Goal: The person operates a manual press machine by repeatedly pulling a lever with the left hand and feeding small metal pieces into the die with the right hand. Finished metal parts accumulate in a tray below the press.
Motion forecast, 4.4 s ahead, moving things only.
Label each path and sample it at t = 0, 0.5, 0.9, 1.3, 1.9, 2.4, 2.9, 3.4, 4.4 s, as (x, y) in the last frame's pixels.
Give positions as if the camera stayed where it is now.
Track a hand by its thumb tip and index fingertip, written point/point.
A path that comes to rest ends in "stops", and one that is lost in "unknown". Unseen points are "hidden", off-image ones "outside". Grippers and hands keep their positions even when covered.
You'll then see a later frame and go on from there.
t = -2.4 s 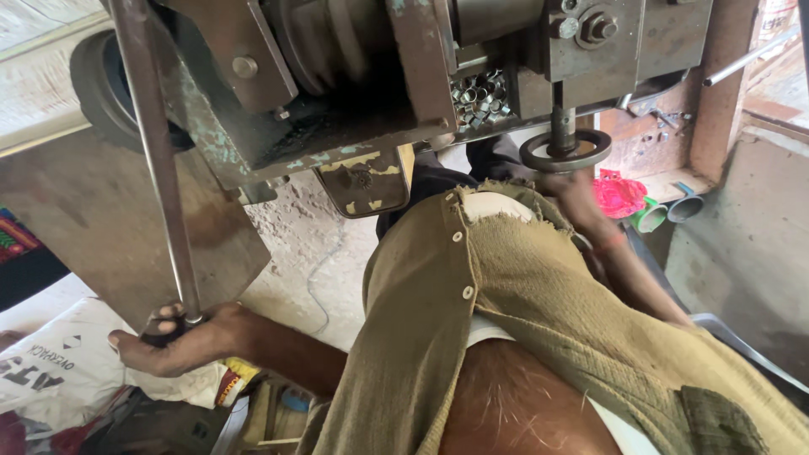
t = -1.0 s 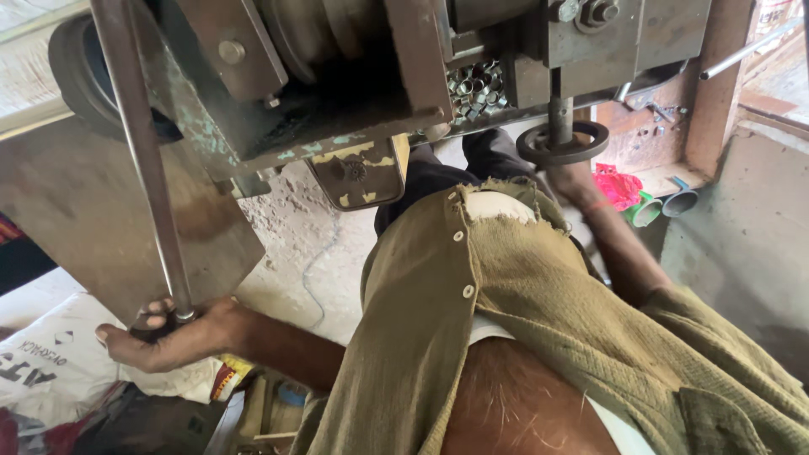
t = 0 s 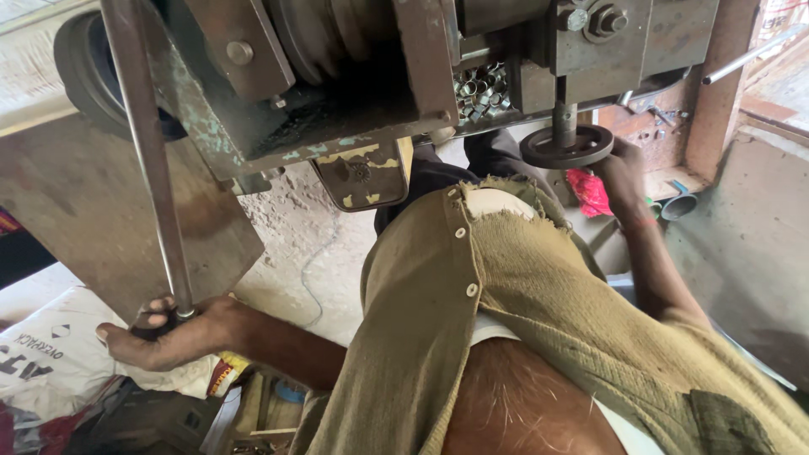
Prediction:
long steel lever: (150, 158) (153, 157) (150, 155) (148, 152) (142, 139) (150, 140) (152, 137) (152, 141) (149, 146)
right hand: (570, 159)/(559, 148) (644, 133)/(589, 137) (645, 124)/(590, 137) (550, 154)/(544, 147) (546, 162)/(529, 144) (544, 153)/(544, 153) (646, 120)/(587, 135) (529, 155)/(528, 151) (562, 154)/(555, 147)

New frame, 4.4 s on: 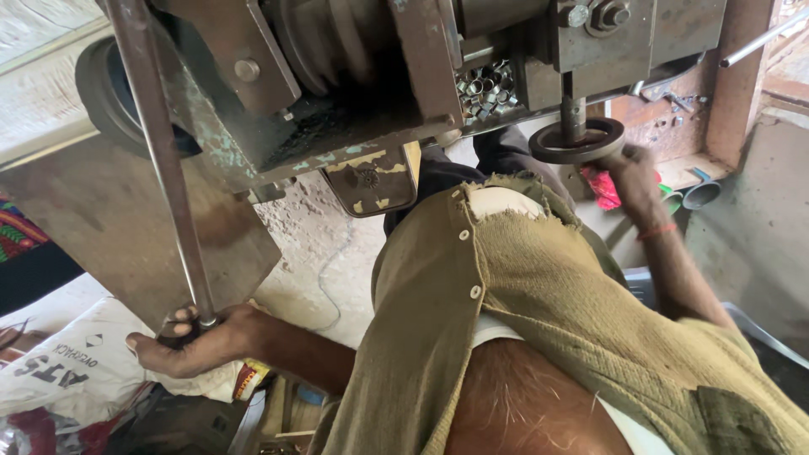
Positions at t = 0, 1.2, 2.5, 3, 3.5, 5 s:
right hand: (573, 152)/(566, 145) (540, 154)/(541, 150) (548, 153)/(546, 152) (658, 110)/(601, 125) (537, 154)/(535, 146) (651, 123)/(603, 131)

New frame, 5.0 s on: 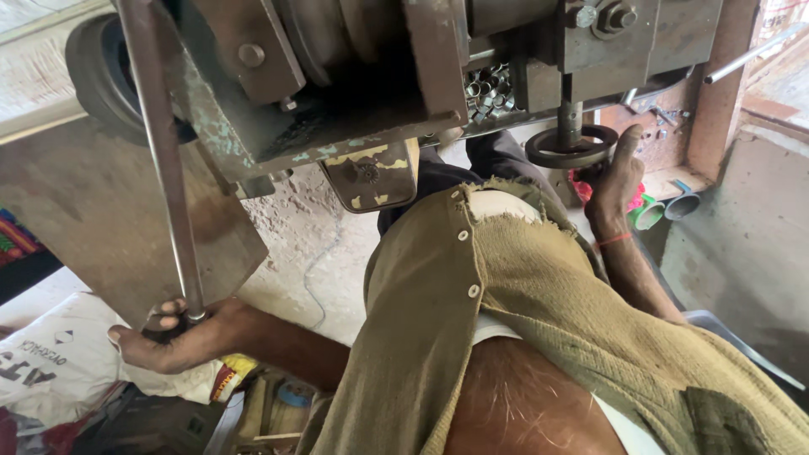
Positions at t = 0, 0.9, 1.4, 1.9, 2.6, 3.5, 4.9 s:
long steel lever: (164, 158) (191, 161) (209, 194) (219, 123) outside outside (327, 21)
dark metal handwheel: (571, 145) (581, 135) (563, 127) (558, 99) (584, 22) outside (627, 69)
left hand: (124, 347)/(111, 320) (140, 310)/(134, 302) (167, 292)/(163, 288) (254, 205)/(248, 192) (338, 39)/(317, 37) outside (382, 150)/(357, 137)
right hand: (639, 135)/(592, 141) (541, 147)/(541, 137) (550, 137)/(538, 133) (550, 83)/(544, 83) (603, 19)/outside outside (645, 53)/(639, 34)

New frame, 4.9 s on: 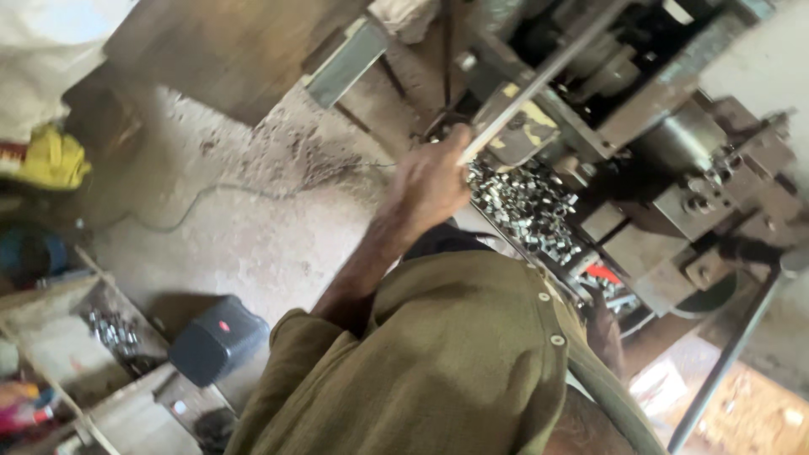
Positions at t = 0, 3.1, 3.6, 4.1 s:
long steel lever: (541, 80) (505, 99) (420, 31) outside
dark metal handwheel: (575, 286) (540, 288) (540, 288) (527, 271)
left hand: (460, 166)/(464, 141) (441, 201)/(460, 176) (309, 73)/(302, 73) outside/(246, 26)

